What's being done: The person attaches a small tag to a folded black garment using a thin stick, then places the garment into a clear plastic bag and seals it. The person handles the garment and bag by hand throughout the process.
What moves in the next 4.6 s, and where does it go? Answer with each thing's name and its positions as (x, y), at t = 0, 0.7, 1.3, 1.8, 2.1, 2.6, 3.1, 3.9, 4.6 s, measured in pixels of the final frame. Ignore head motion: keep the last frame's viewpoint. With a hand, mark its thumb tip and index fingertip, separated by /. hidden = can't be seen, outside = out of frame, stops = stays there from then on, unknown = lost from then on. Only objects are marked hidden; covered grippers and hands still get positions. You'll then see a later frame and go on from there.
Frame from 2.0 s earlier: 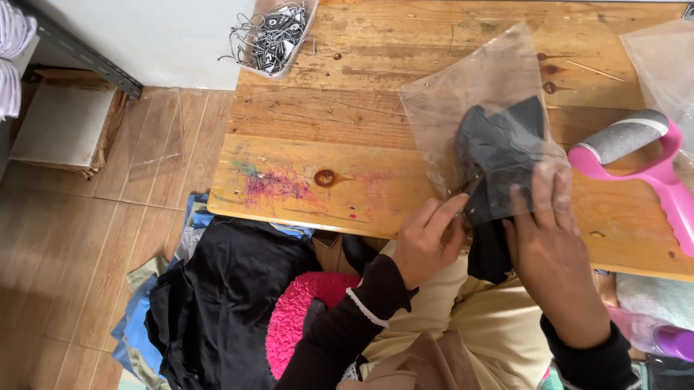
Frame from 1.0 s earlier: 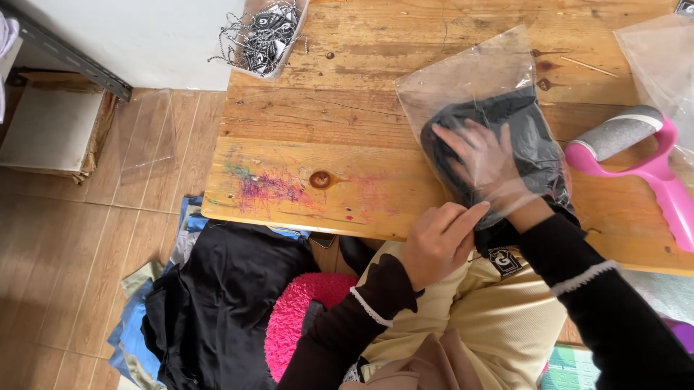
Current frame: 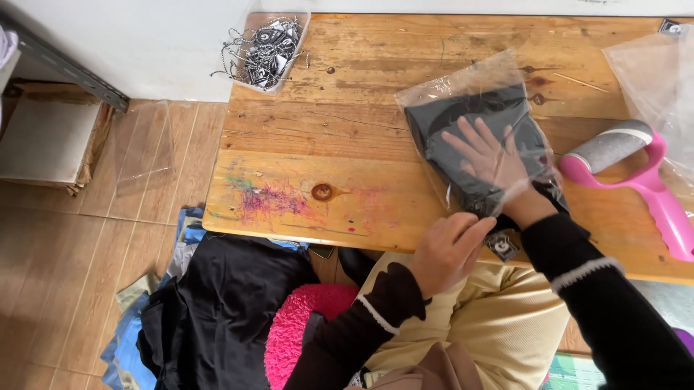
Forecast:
folded black garment: (481, 152) (475, 143) (477, 139) (484, 151) (478, 156) (483, 159) (480, 157) (469, 134) (476, 140)
clear plastic bag: (477, 139) (475, 137) (480, 136) (482, 151) (479, 157) (483, 160) (481, 156) (469, 133) (475, 139)
left hand: (480, 230)/(497, 219) (487, 227)/(509, 218) (492, 222)/(512, 215) (467, 236)/(461, 241) (456, 242)/(458, 247) (455, 242)/(458, 248) (466, 239)/(468, 248) (468, 225)/(472, 211) (505, 214)/(496, 176)
right hand: (459, 165)/(444, 137) (448, 153)/(448, 122) (494, 180)/(462, 138) (476, 249)/(471, 197) (460, 247)/(448, 187) (483, 236)/(464, 218) (480, 241)/(451, 218) (483, 199)/(475, 161) (532, 221)/(530, 207)

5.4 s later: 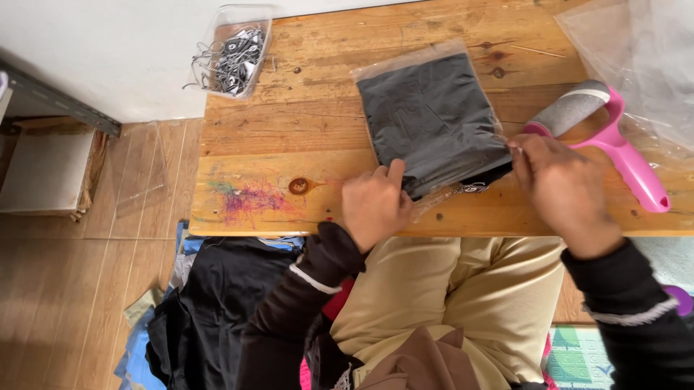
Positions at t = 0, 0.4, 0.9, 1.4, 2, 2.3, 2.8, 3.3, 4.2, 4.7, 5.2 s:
folded black garment: (432, 122) (417, 104) (382, 156) (393, 149) (392, 145) (390, 152) (393, 144) (392, 149) (398, 151) stops
clear plastic bag: (432, 124) (425, 89) (388, 168) (401, 160) (401, 159) (398, 165) (399, 156) (397, 159) (406, 160) stops
left hand: (394, 196)/(395, 178) (331, 42)/(329, 68) (368, 139)/(366, 119) (416, 177)/(402, 117) (438, 160)/(454, 127) (449, 176)/(461, 143) (441, 234)/(425, 184) (412, 217)/(408, 195) (423, 194)/(413, 189) (378, 176)/(360, 131) (431, 131)/(431, 92)

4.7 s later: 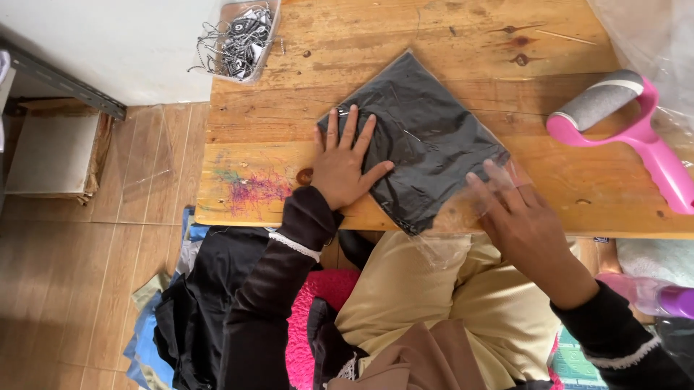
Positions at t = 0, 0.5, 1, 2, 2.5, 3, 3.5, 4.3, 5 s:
folded black garment: (414, 143) (416, 140) (428, 145) (434, 116) (433, 119) stops
clear plastic bag: (422, 155) (425, 151) (437, 157) (441, 134) (438, 139) stops
left hand: (390, 165)/(373, 117) (448, 119)/(450, 76) (420, 156)/(416, 107) (454, 151)/(455, 105) stops
right hand: (484, 208)/(472, 180) (479, 214)/(467, 174) (515, 234)/(524, 208) (482, 230)/(476, 222) (450, 238)/(452, 224) (450, 253)/(453, 246) (418, 238)/(418, 237) (463, 244)/(462, 239) (543, 214)/(528, 210)

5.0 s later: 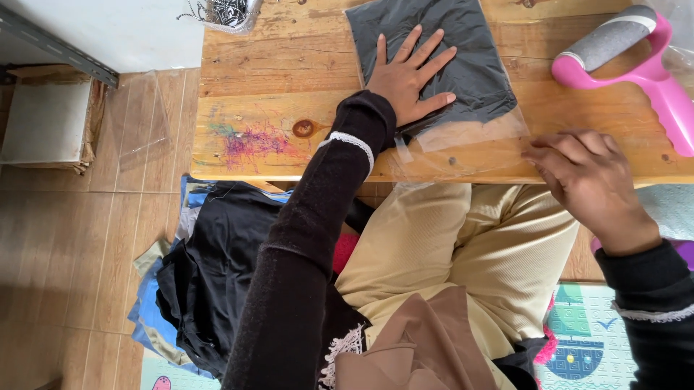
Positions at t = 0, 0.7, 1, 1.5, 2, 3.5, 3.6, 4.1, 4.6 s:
clear plastic bag: (437, 83) (440, 81) (440, 81) (443, 89) (440, 91) (436, 69) (436, 66) (435, 63) (435, 74)
left hand: (452, 98)/(455, 50) (452, 183)/(451, 172) (435, 176)/(435, 175) (420, 184)/(428, 187) (401, 173)/(409, 160) (383, 131)/(400, 123) (383, 129)/(407, 131) (385, 134)/(410, 110) (393, 155)/(404, 138)
right hand: (542, 156)/(527, 152) (530, 155)/(532, 152) (532, 154)/(532, 152) (531, 166)/(539, 164) (516, 156)/(499, 141) (519, 110)/(531, 102) (516, 111)/(517, 111) (453, 142)/(461, 101) (469, 152)/(475, 110)

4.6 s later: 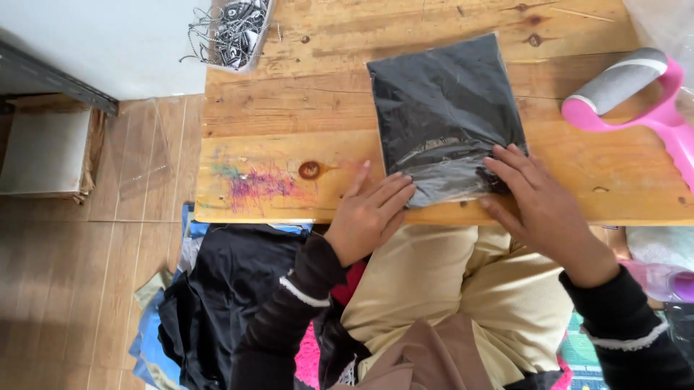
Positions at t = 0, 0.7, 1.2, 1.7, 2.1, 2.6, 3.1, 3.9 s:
folded black garment: (447, 119) (459, 139) (404, 119) (405, 111) (409, 115) (542, 159) (691, 373) outside
clear plastic bag: (447, 120) (459, 136) (404, 118) (405, 110) (409, 113) (543, 155) outside outside
left hand: (405, 202)/(416, 185) (334, 70)/(321, 45) (375, 88)/(358, 49) (408, 113)/(372, 55) (355, 79)/(327, 59) (509, 212)/(493, 193) outside (599, 282)/(596, 277)
right hand: (483, 199)/(489, 157) (537, 0)/outside (390, 65)/(382, 33) (377, 83)/(375, 51) (387, 64)/(386, 29) (547, 153)/(614, 43) outside outside

